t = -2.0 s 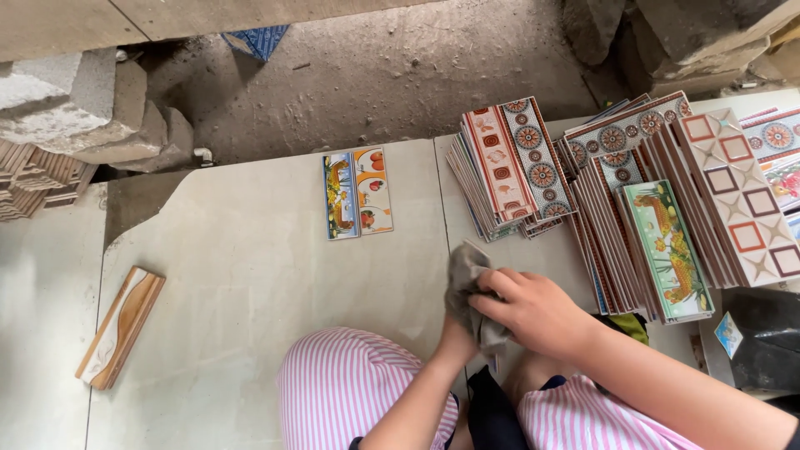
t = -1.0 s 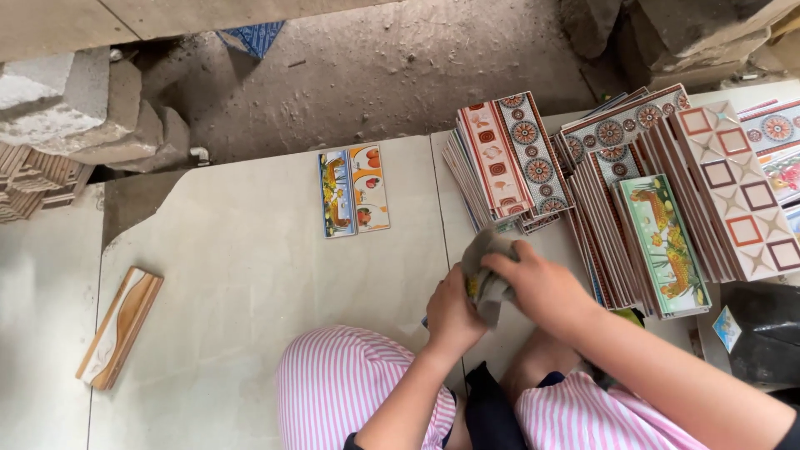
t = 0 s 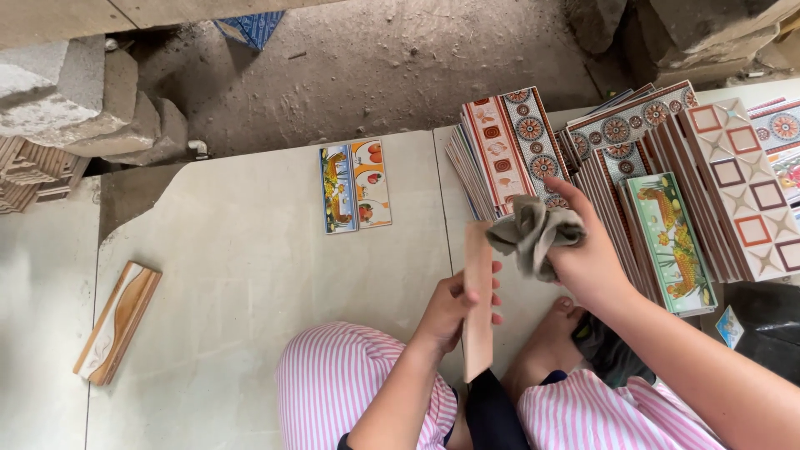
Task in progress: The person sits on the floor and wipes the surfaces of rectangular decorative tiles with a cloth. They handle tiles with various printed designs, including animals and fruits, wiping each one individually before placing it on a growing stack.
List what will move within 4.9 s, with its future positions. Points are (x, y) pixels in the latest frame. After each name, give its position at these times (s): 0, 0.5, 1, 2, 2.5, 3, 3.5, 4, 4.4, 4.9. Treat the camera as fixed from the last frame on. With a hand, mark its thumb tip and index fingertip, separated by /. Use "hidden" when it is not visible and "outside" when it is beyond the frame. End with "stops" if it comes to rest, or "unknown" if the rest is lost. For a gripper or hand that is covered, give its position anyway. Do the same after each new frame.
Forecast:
grey cloth: (534, 233) (465, 338) (494, 273) (493, 319) (584, 225) (539, 234) (500, 252) (471, 254) (365, 232) (346, 228)
blue-bordered tiger tile: (478, 300) (442, 282) (471, 300) (460, 286) (512, 271) (498, 264) (487, 244) (413, 267) (344, 191) (339, 190)
left hand: (482, 294)/(500, 278) (426, 261)/(467, 259) (446, 277)/(489, 267) (438, 267)/(477, 272) (428, 263)/(504, 276) (416, 271)/(485, 259) (398, 263)/(461, 255) (304, 241)/(373, 246) (323, 227)/(323, 211) (327, 235)/(321, 225)
right hand: (533, 239)/(537, 190) (481, 350)/(448, 324) (514, 314)/(487, 246) (508, 300)/(475, 282) (579, 241)/(560, 204) (557, 253)/(549, 189) (525, 275)/(481, 244) (477, 247)/(450, 244) (358, 227)/(369, 220) (344, 222)/(356, 213)

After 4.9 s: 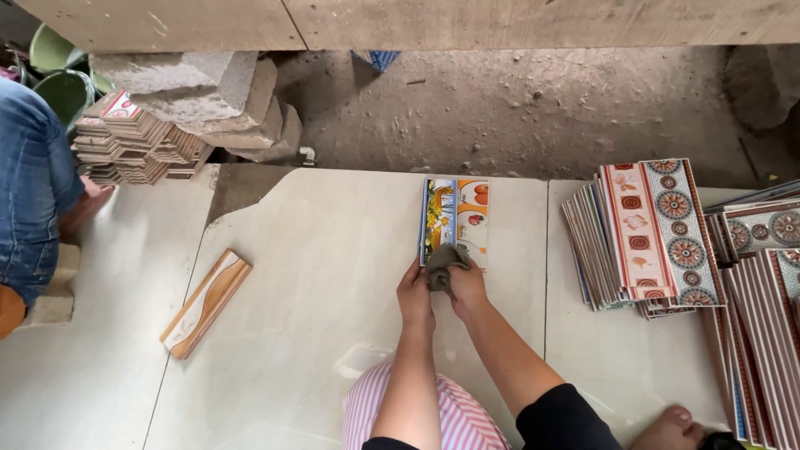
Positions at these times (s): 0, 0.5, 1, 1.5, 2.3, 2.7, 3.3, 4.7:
grey cloth: (444, 265) (437, 271) (436, 275) (496, 274) outside outside (617, 385) (598, 372)
green-bordered tiger tile: outside outside outside outside outside outside (605, 367) (626, 386)
left hand: (425, 270)/(419, 256) (418, 266)/(409, 259) (421, 272)/(409, 261) (477, 279)/(479, 246) outside outside/(793, 361) (563, 383)/(612, 375) (577, 408)/(628, 399)
right hand: (445, 260)/(456, 252) (440, 271)/(452, 249) (435, 277)/(448, 252) (516, 281)/(502, 250) outside outside (642, 412)/(632, 380) (642, 394)/(629, 370)

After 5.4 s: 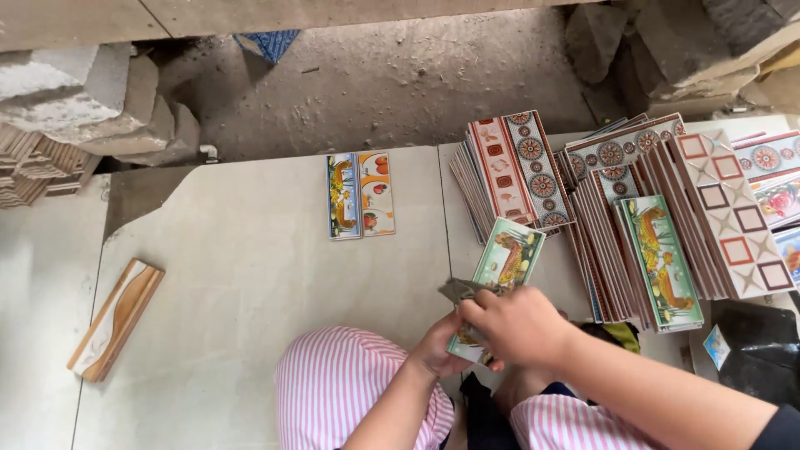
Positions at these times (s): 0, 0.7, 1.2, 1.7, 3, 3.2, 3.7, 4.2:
grey cloth: (465, 297) (458, 287) (478, 296) (467, 325) (469, 304) (521, 223) (516, 251) (554, 216)
green-bordered tiger tile: (498, 285) (481, 272) (482, 272) (493, 268) (495, 272) (517, 281) (519, 291) (527, 303)
left hand: (472, 304)/(505, 307) (444, 285)/(497, 274) (435, 287)/(492, 277) (425, 300)/(502, 281) (492, 321)/(496, 315) (508, 329)/(504, 287) (508, 332)/(512, 293) (494, 328)/(537, 319)
right hand: (477, 327)/(477, 307) (479, 326)/(477, 315) (497, 302)/(493, 276) (486, 328)/(484, 325) (492, 312)/(471, 299) (549, 243)/(531, 228) (532, 246)/(521, 240) (573, 202)/(563, 212)

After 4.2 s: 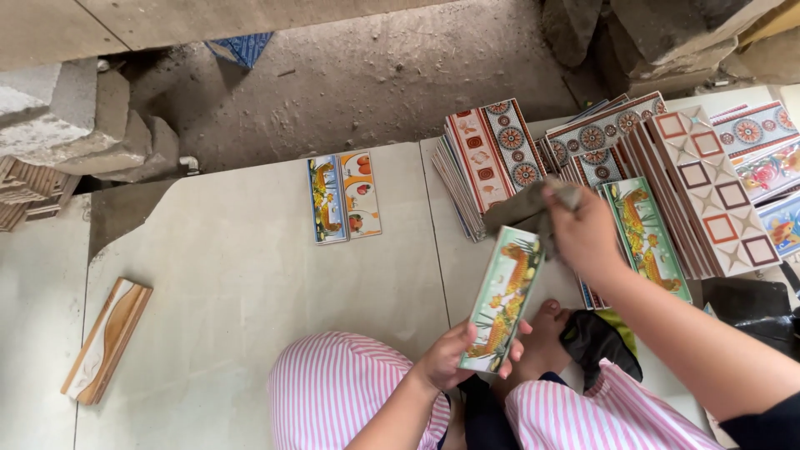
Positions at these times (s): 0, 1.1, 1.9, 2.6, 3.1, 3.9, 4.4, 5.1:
grey cloth: (531, 207) (489, 222) (498, 229) (406, 293) (346, 275) stops
green-bordered tiger tile: (502, 300) (459, 273) (481, 297) (344, 201) (322, 211) (333, 201) stops
left hand: (474, 326)/(519, 314) (421, 302)/(494, 294) (441, 314)/(512, 316) (376, 226)/(346, 223) (344, 224)/(308, 223) (321, 226)/(302, 220) (325, 233)/(310, 221) (325, 238)/(313, 224)
right hand: (549, 193)/(540, 203) (495, 247)/(487, 217) (510, 241)/(511, 217) (376, 280)/(382, 254) (333, 243)/(333, 241) (340, 234)/(346, 241) (341, 236)/(349, 251) (339, 232)/(348, 247)

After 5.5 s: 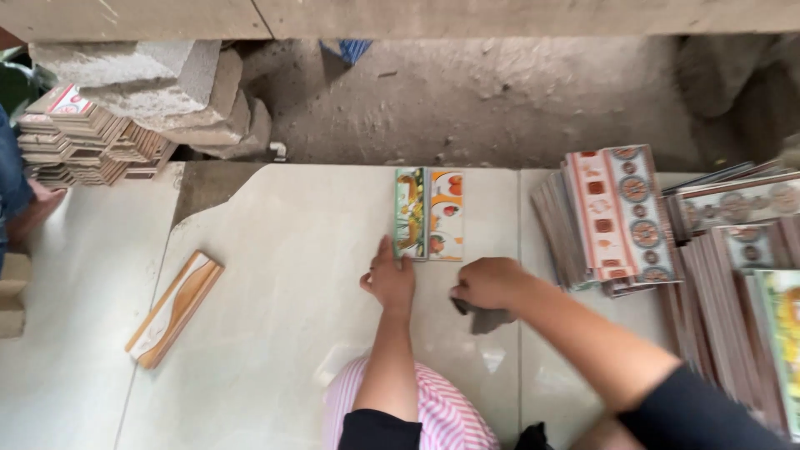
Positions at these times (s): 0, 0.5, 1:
grey cloth: (485, 316) outside hidden
left hand: (406, 259)/(389, 237) (660, 365)/(660, 328) (743, 405)/(751, 351)
right hand: (456, 290)/(469, 290) outside (795, 365)/outside

